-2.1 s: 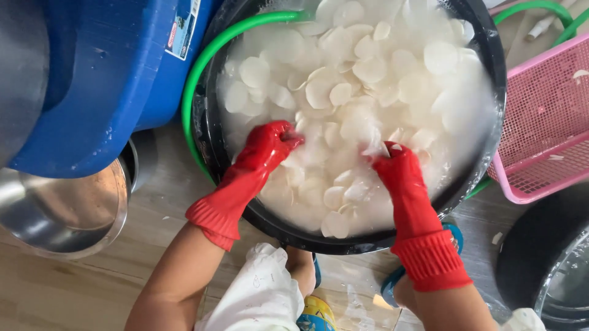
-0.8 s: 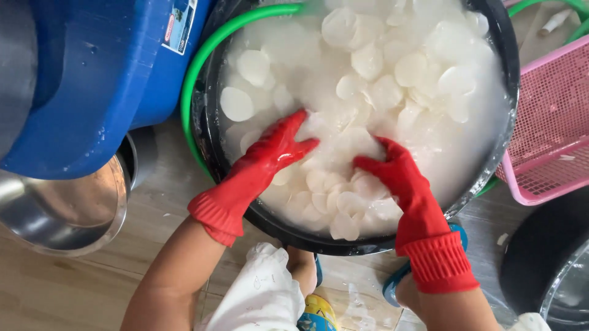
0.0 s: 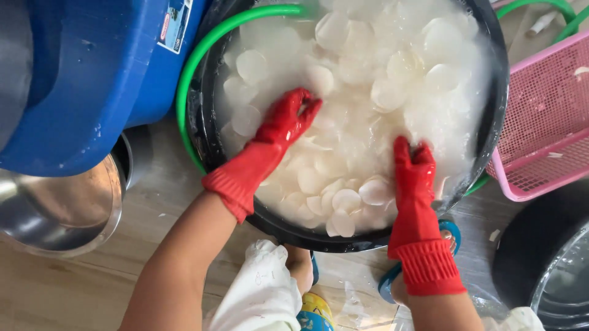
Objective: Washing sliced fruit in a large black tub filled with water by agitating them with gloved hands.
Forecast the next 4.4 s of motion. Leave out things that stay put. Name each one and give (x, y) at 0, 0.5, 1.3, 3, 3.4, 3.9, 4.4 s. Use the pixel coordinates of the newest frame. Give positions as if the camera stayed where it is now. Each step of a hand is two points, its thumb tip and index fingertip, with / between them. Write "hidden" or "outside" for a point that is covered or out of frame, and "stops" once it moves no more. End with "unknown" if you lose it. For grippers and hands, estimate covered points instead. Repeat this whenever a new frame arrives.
left hand: (324, 106)/(314, 102) (312, 131)/(305, 104) (320, 145)/(321, 122) (328, 90)/(326, 77) (319, 138)/(317, 97) (344, 77)/(353, 62) (331, 94)/(326, 92)
right hand: (391, 142)/(408, 143) (373, 151)/(386, 136) (361, 169)/(379, 140) (373, 107)/(386, 99) (341, 160)/(367, 113) (368, 149)/(391, 120) (362, 140)/(374, 130)

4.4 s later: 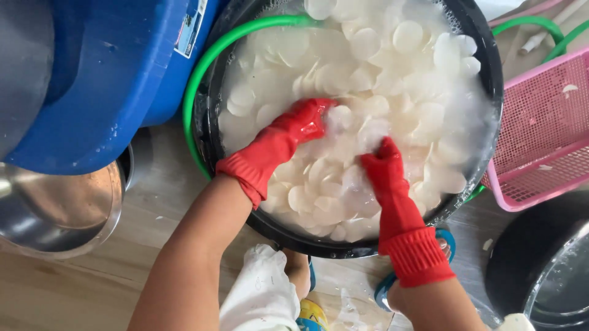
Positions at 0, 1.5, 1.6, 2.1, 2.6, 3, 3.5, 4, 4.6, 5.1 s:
left hand: (334, 102)/(328, 99) (315, 136)/(313, 123) (311, 121)/(305, 117) (285, 135)/(288, 96) (262, 160)/(261, 138) (257, 163)/(259, 140) (263, 163)/(271, 147) (261, 164)/(267, 150) (258, 164)/(262, 152) (261, 161)/(264, 146)
right hand: (361, 147)/(373, 138) (346, 160)/(360, 138) (363, 152)/(368, 133) (414, 149)/(441, 117) (407, 153)/(424, 121) (377, 161)/(397, 134) (389, 130)/(424, 114) (414, 96)/(440, 68) (392, 124)/(405, 92) (363, 163)/(400, 138)

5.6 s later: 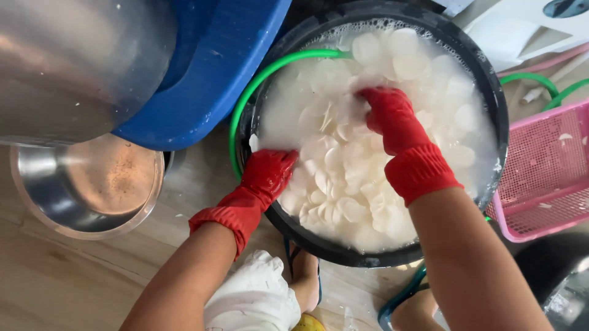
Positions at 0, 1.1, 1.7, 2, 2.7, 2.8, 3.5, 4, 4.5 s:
right hand: (371, 111)/(360, 95) (383, 173)/(396, 164) (384, 156)/(392, 137) (318, 122)/(338, 133) (377, 160)/(386, 158) (364, 167)/(372, 166) (389, 163)/(390, 172) (369, 164)/(378, 167) (371, 152)/(369, 160)

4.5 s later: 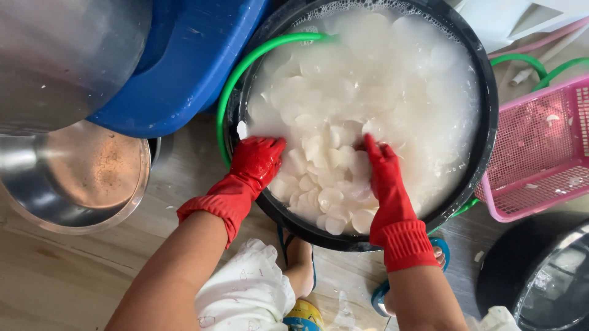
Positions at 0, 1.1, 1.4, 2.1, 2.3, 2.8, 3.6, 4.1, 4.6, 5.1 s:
right hand: (361, 136)/(359, 145) (367, 132)/(374, 125) (370, 141)/(384, 133) (407, 151)/(437, 131) (382, 141)/(399, 135) (391, 142)/(401, 133) (369, 154)/(375, 141) (383, 114)/(379, 108) (374, 140)/(387, 135) (422, 138)/(434, 113)

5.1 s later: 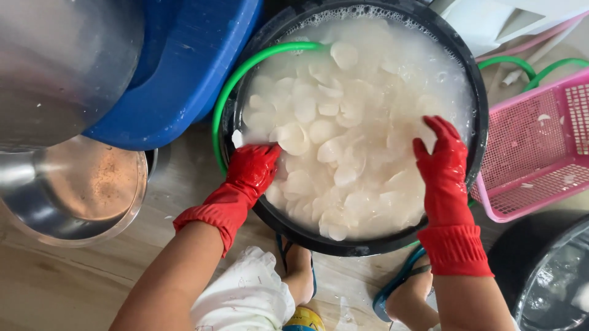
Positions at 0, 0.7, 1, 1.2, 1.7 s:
right hand: (415, 142)/(426, 117) (414, 175)/(440, 150) (395, 158)/(425, 152) (381, 143)/(399, 124) (375, 144)/(388, 133)

